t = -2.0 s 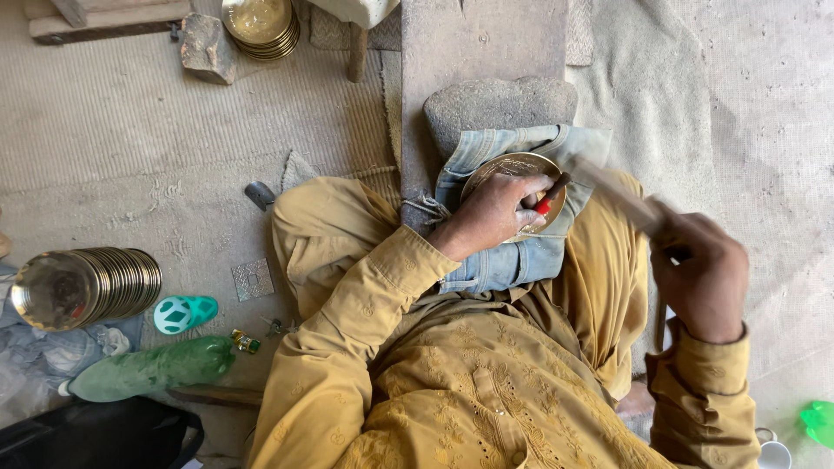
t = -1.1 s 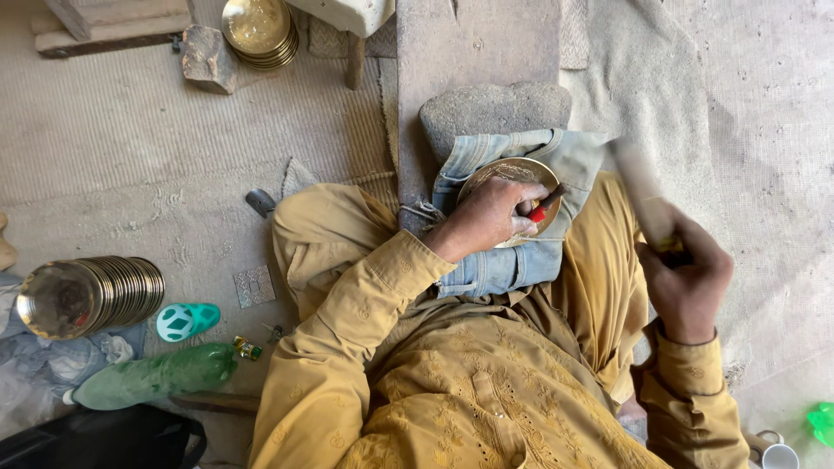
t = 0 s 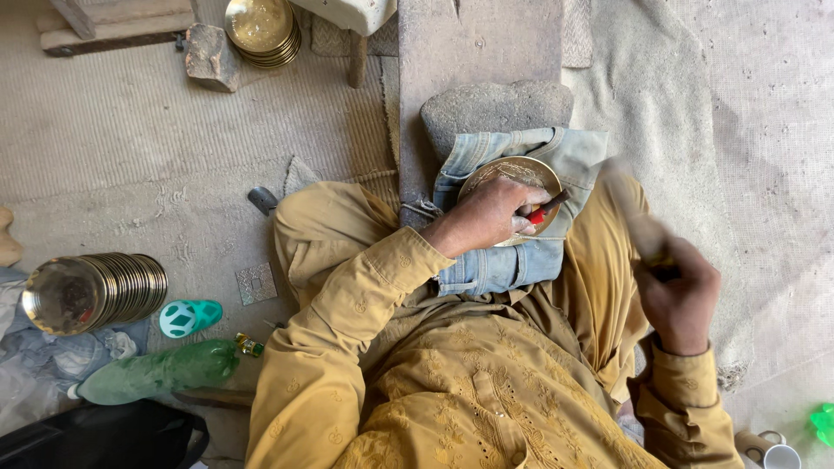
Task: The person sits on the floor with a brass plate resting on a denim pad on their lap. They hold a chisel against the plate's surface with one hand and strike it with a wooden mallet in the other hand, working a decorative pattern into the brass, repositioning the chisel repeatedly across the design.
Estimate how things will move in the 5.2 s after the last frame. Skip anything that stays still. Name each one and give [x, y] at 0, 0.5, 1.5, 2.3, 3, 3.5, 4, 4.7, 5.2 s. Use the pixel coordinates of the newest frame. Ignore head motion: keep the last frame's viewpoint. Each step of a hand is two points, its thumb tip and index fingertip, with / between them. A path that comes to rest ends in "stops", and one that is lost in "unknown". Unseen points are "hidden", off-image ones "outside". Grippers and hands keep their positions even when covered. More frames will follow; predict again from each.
red-banded metal chisel: [541, 214] [523, 224] [498, 249] [494, 263] [492, 276] [463, 295] [279, 223] [257, 235] [277, 383]
wooden mallet stick: [636, 219] [620, 232] [595, 258] [574, 282] [583, 290] [607, 306] [496, 241] [384, 301] [388, 334]
engraved brass plate: [511, 201] [511, 201] [511, 201] [511, 201] [511, 201] [511, 201] [435, 271] [366, 314] [369, 357]
left hand: [534, 232]/[548, 206] [515, 246]/[531, 215] [489, 269]/[502, 246] [483, 283]/[495, 261] [480, 294]/[499, 273] [460, 313]/[466, 293] [292, 212]/[285, 207] [272, 225]/[265, 218] [297, 373]/[294, 364]
right hand: [631, 255]/[653, 223] [602, 273]/[623, 241] [572, 302]/[591, 268] [566, 317]/[590, 285] [565, 329]/[585, 303] [565, 335]/[582, 327] [467, 263]/[478, 255] [416, 318]/[389, 274] [424, 355]/[402, 311]

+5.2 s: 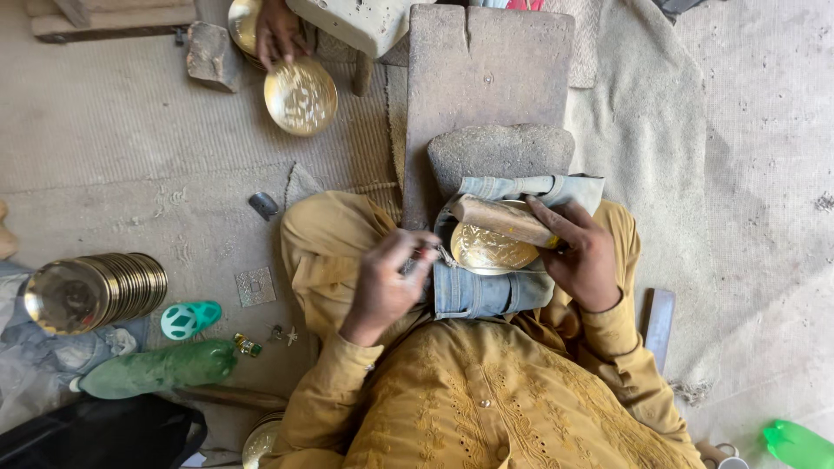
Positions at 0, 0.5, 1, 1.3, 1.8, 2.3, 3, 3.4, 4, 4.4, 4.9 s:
red-banded metal chisel: [414, 258] [514, 294] [543, 238] [527, 225] [515, 209] [523, 210] [539, 210] [542, 215] [543, 220] [543, 225] [543, 229]
wooden mallet stick: [511, 223] [576, 255] [574, 219] [594, 223] [587, 213] [626, 203] [612, 221] [615, 227] [621, 234] [625, 239] [603, 246]
engraved brass plate: [496, 240] [517, 242] [515, 222] [504, 215] stops
left hand: [433, 251]/[431, 242] [502, 297]/[516, 283] [542, 251]/[544, 224] [530, 242]/[535, 205] [516, 224]/[521, 195] [522, 226]/[531, 198] [535, 230]/[548, 194] [537, 234]/[551, 199] [537, 238]/[552, 208] [534, 243]/[552, 214] [532, 245]/[550, 220]
right hand: [540, 243]/[533, 198] [562, 295]/[579, 265] [565, 262]/[581, 225] [596, 270]/[615, 223] [621, 241]/[625, 203] [634, 248]/[640, 212] [642, 257]/[649, 221] [639, 269]/[649, 230] [633, 269]/[647, 234] [628, 276]/[642, 239] [615, 280]/[644, 251]

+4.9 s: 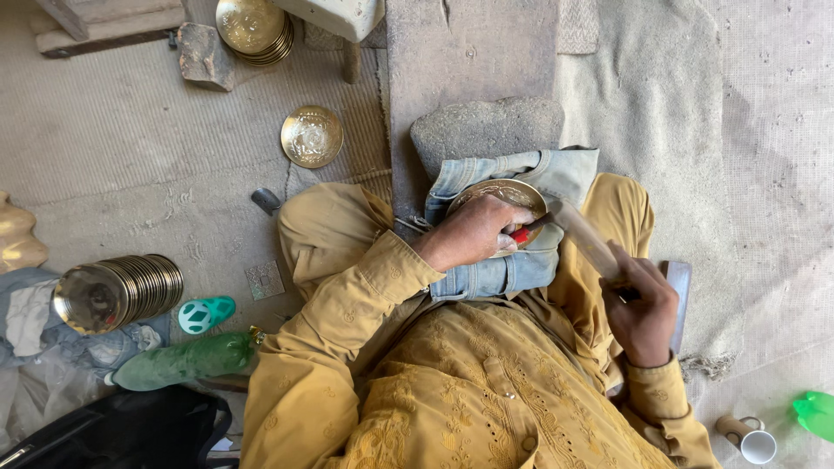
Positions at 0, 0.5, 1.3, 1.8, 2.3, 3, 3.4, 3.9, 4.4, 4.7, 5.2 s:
red-banded metal chisel: [525, 233] [526, 237] [528, 245] [529, 247] [528, 251] [488, 243] [530, 240] [529, 236] [527, 237] [527, 239] [529, 243]
wooden mallet stick: [589, 245] [620, 242] [613, 258] [600, 264] [602, 272] [541, 177] [563, 199] [611, 223] [601, 235] [637, 223] [604, 246]
engraved brass plate: [496, 218] [496, 218] [496, 218] [496, 218] [496, 218] [510, 227] [497, 242] stops
left hand: [516, 249]/[532, 224] [519, 254]/[537, 228] [517, 261]/[528, 241] [518, 263]/[527, 244] [518, 263]/[533, 244] [489, 254]/[490, 232] [533, 253]/[533, 225] [531, 249]/[534, 221] [529, 253]/[533, 218] [525, 257]/[533, 222] [527, 260]/[536, 230]
right hand: [601, 277]/[627, 249] [598, 286]/[619, 254] [597, 294]/[625, 263] [594, 298]/[615, 267] [595, 300]/[616, 279] [542, 202]/[558, 181] [563, 236]/[579, 201] [618, 265]/[632, 232] [633, 268]/[632, 237] [632, 271]/[641, 239] [626, 275]/[634, 247]

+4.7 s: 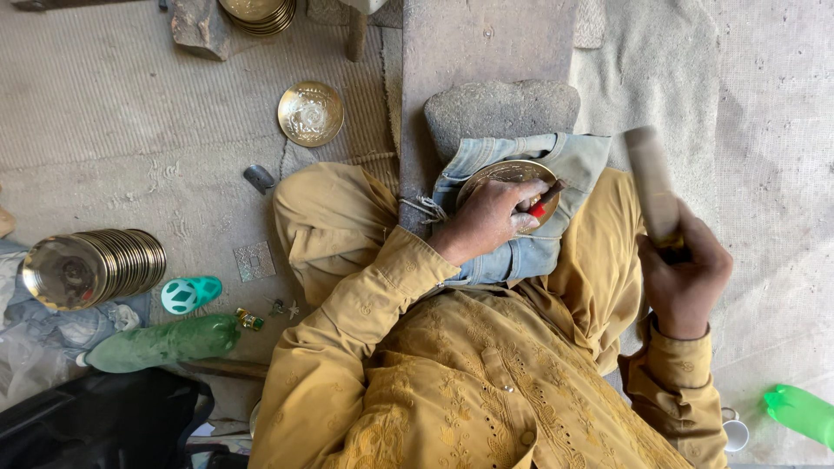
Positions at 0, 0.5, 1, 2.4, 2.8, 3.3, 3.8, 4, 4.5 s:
red-banded metal chisel: [541, 206] [543, 210] [544, 217] [539, 224] [537, 225] [535, 226] stops
wooden mallet stick: [654, 190] [617, 215] [636, 220] [604, 237] [612, 241] [614, 244] [616, 245] [615, 245] [593, 252]
left hand: [537, 224]/[548, 189] [539, 228]/[551, 197] [539, 234]/[553, 203] [532, 240]/[548, 214] [530, 242]/[545, 217] [528, 244]/[545, 218] [522, 241]/[538, 225] [522, 243]/[535, 227] [524, 245]/[534, 231]
right hand: [644, 239]/[658, 205] [637, 245]/[648, 215] [629, 254]/[650, 224] [611, 268]/[625, 237] [607, 271]/[625, 237] [605, 270]/[632, 239] [600, 276]/[621, 250] [601, 278]/[625, 248] [604, 278]/[627, 259]

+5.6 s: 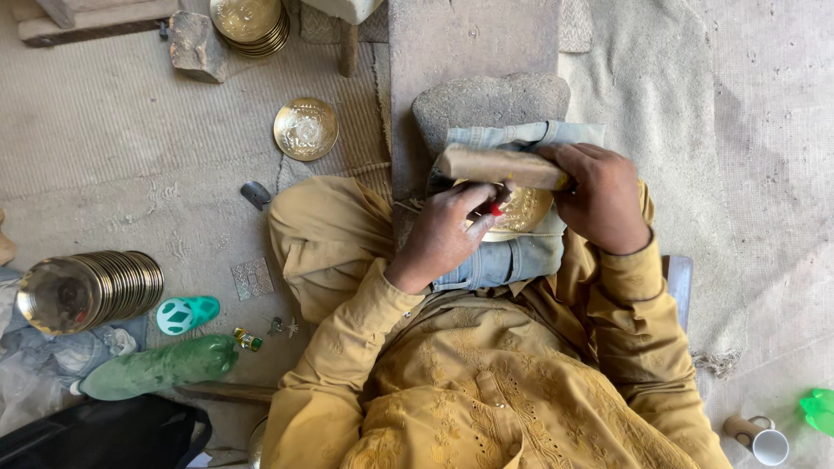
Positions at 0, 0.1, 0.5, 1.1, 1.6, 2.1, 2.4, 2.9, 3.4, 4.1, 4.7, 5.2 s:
red-banded metal chisel: [498, 206] [503, 213] [517, 209] [530, 206] [530, 206] [530, 214] [526, 218] [521, 227] [518, 232] [517, 235] [509, 246] [510, 248]
wooden mallet stick: [506, 167] [517, 178] [527, 163] [594, 195] [624, 189] [608, 204] [625, 197] [613, 214] [624, 223] [651, 221] [634, 237] [607, 261]
engraved brass plate: [508, 206] [517, 206] [505, 212] [473, 238] stops
left hand: [499, 217]/[498, 198] [504, 219]/[504, 198] [519, 221]/[519, 199] [533, 225]/[534, 189] [531, 228]/[534, 193] [528, 233]/[534, 201] [524, 237]/[532, 207] [515, 245]/[527, 214] [513, 251]/[524, 223] [510, 256]/[523, 229] [503, 263]/[518, 234] [503, 270]/[516, 239]
right hand: [559, 185]/[542, 151] [568, 185]/[546, 155] [555, 184]/[551, 147] [639, 214]/[638, 190] [646, 220]/[649, 197] [649, 225]/[652, 203] [643, 232]/[645, 213] [634, 248]/[643, 220] [621, 255]/[634, 230] [614, 267]/[632, 237] [608, 279]/[623, 266] [600, 285]/[622, 257]

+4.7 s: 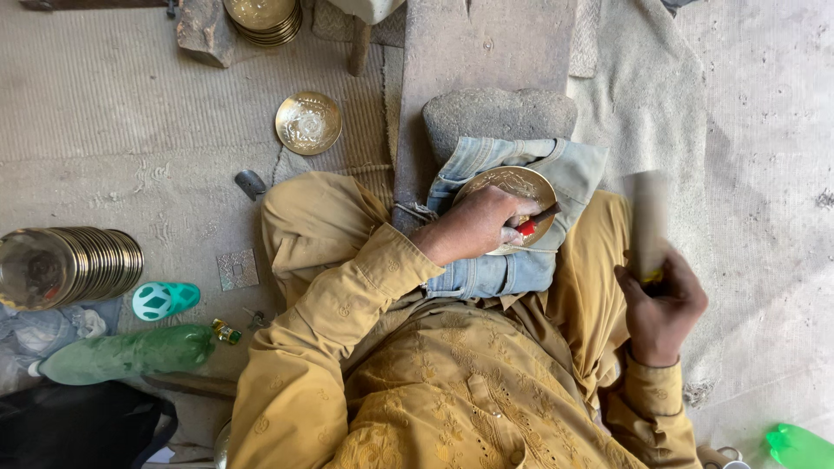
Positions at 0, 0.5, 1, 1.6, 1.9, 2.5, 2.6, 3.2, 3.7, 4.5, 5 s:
red-banded metal chisel: [530, 225] [531, 228] [528, 228] [530, 226] [530, 226] [528, 231] [527, 230] [528, 213] [534, 127] [552, 176] [555, 163]
wooden mallet stick: [648, 228] [621, 249] [602, 245] [607, 246] [639, 240] [632, 247] [596, 252] [583, 243] [569, 155] [613, 117] [657, 145]
engraved brass plate: [504, 210] [504, 210] [504, 210] [504, 210] [504, 210] [504, 210] [504, 210] [504, 210] [519, 152] [522, 168] [522, 168]
left hand: [524, 242]/[541, 214] [522, 249]/[538, 219] [518, 249]/[529, 224] [520, 247]/[533, 221] [519, 248]/[529, 223] [517, 249]/[531, 227] [516, 248]/[530, 224] [521, 226]/[535, 206] [512, 146]/[520, 123] [548, 186]/[544, 168] [556, 177]/[554, 150]
right hand: [620, 268]/[636, 255] [612, 272]/[636, 245] [602, 280]/[621, 247] [603, 281]/[621, 247] [604, 279]/[634, 249] [596, 289]/[624, 258] [589, 288]/[611, 257] [597, 273]/[612, 258] [549, 196]/[568, 173] [589, 159]/[615, 126] [654, 183]/[677, 146]

